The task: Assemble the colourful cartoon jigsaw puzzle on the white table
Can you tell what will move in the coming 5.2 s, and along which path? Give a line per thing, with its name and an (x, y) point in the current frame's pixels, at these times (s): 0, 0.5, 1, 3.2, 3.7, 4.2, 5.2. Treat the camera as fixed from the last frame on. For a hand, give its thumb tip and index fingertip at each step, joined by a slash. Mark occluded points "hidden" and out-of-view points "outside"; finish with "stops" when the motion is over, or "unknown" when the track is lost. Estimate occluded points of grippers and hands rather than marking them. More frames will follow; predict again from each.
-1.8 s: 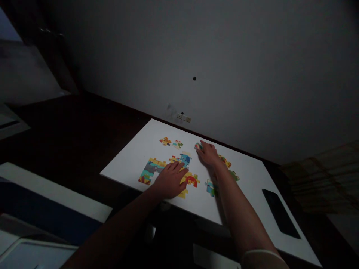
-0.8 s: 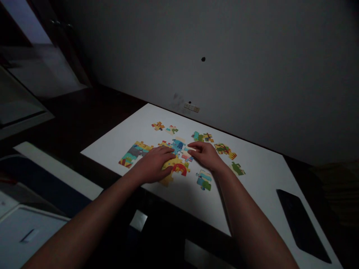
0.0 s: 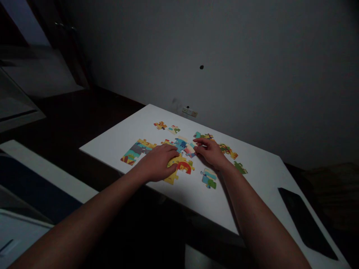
pale blue and pink puzzle piece: (190, 149) (188, 150) (188, 152) (178, 138) (177, 138) (176, 139) (177, 141)
left hand: (177, 165)/(179, 159) (179, 164)/(180, 159) (178, 164)/(180, 159) (187, 171)/(185, 170) (187, 172)/(185, 170) (182, 171)/(183, 172) (175, 140)/(181, 140)
right hand: (193, 148)/(191, 142) (192, 150)/(191, 147) (192, 152)/(194, 154) (180, 138)/(178, 135) (184, 146)/(181, 137) (187, 146)/(187, 140) (188, 145)/(184, 142)

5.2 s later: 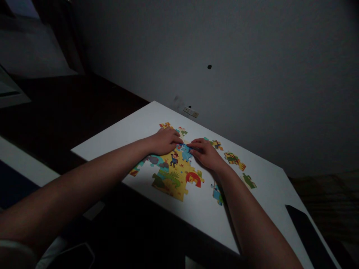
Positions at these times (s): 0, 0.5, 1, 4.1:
left hand: (176, 145)/(183, 145) (175, 145)/(180, 146) (177, 145)/(180, 145) (177, 142)/(176, 140)
right hand: (189, 151)/(186, 147) (189, 151)/(185, 147) (188, 150)/(185, 148) (293, 210)/(287, 202)

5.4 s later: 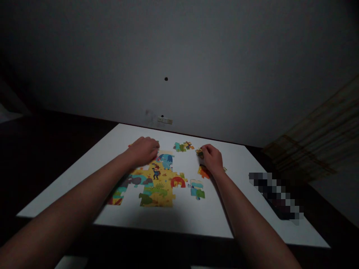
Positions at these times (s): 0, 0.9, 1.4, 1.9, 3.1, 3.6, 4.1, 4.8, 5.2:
orange and yellow puzzle piece: hidden (141, 148) (138, 146) (139, 145) (143, 153) (145, 156) (148, 158) (148, 162) (148, 164)
teal and green puzzle piece: (179, 147) (182, 154) (178, 153) (180, 155) (181, 158) stops
left hand: (155, 150)/(157, 152) (139, 143)/(143, 139) (140, 156)/(141, 139) (139, 151)/(140, 145) (141, 161)/(146, 150) (139, 163)/(146, 156) (148, 163)/(153, 155) (146, 167)/(148, 161) (148, 165)/(150, 160)
right hand: (202, 147)/(200, 151) (186, 157)/(184, 156) (184, 157)/(183, 153) (182, 158)/(188, 156) (182, 157)/(184, 152) (181, 157)/(183, 152) stops

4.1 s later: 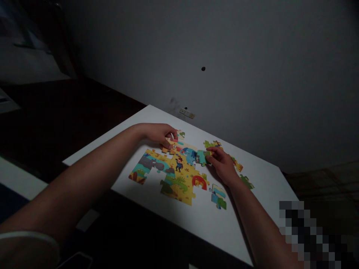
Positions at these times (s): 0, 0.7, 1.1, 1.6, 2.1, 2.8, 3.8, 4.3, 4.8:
teal and green puzzle piece: (203, 157) (203, 158) (203, 158) (202, 157) (202, 157) (206, 171) stops
left hand: (170, 151)/(175, 144) (167, 154)/(169, 148) (169, 152)/(171, 148) (168, 156)/(171, 149) (167, 138)/(169, 138) (172, 137)/(175, 131) stops
right hand: (204, 156)/(206, 151) (204, 155)/(206, 152) (204, 156)/(206, 152) (203, 156)/(206, 152) (206, 154)/(206, 151) (227, 151)/(224, 151) (216, 155)/(213, 147) (222, 156)/(218, 150) (220, 155)/(219, 152)

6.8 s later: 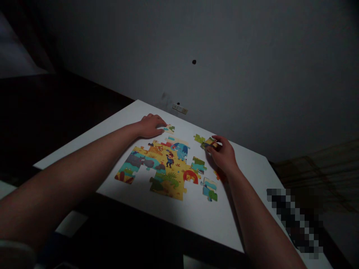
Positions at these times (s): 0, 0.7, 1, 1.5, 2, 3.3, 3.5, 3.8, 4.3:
yellow and brown puzzle piece: (207, 148) (192, 150) (189, 149) (159, 141) (148, 138) (147, 145) stops
left hand: (163, 131)/(166, 126) (169, 133)/(175, 129) (182, 144)/(187, 136) (159, 139)/(161, 138) (143, 138)/(144, 137) (149, 143)/(151, 139) (150, 145)/(150, 140) (146, 150)/(151, 141) (147, 149)/(151, 141)

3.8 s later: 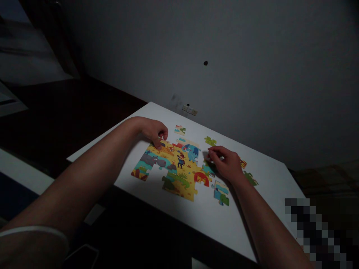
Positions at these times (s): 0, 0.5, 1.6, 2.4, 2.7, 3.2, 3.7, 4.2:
left hand: (158, 150)/(163, 141) (159, 149)/(163, 141) (165, 132)/(166, 134) stops

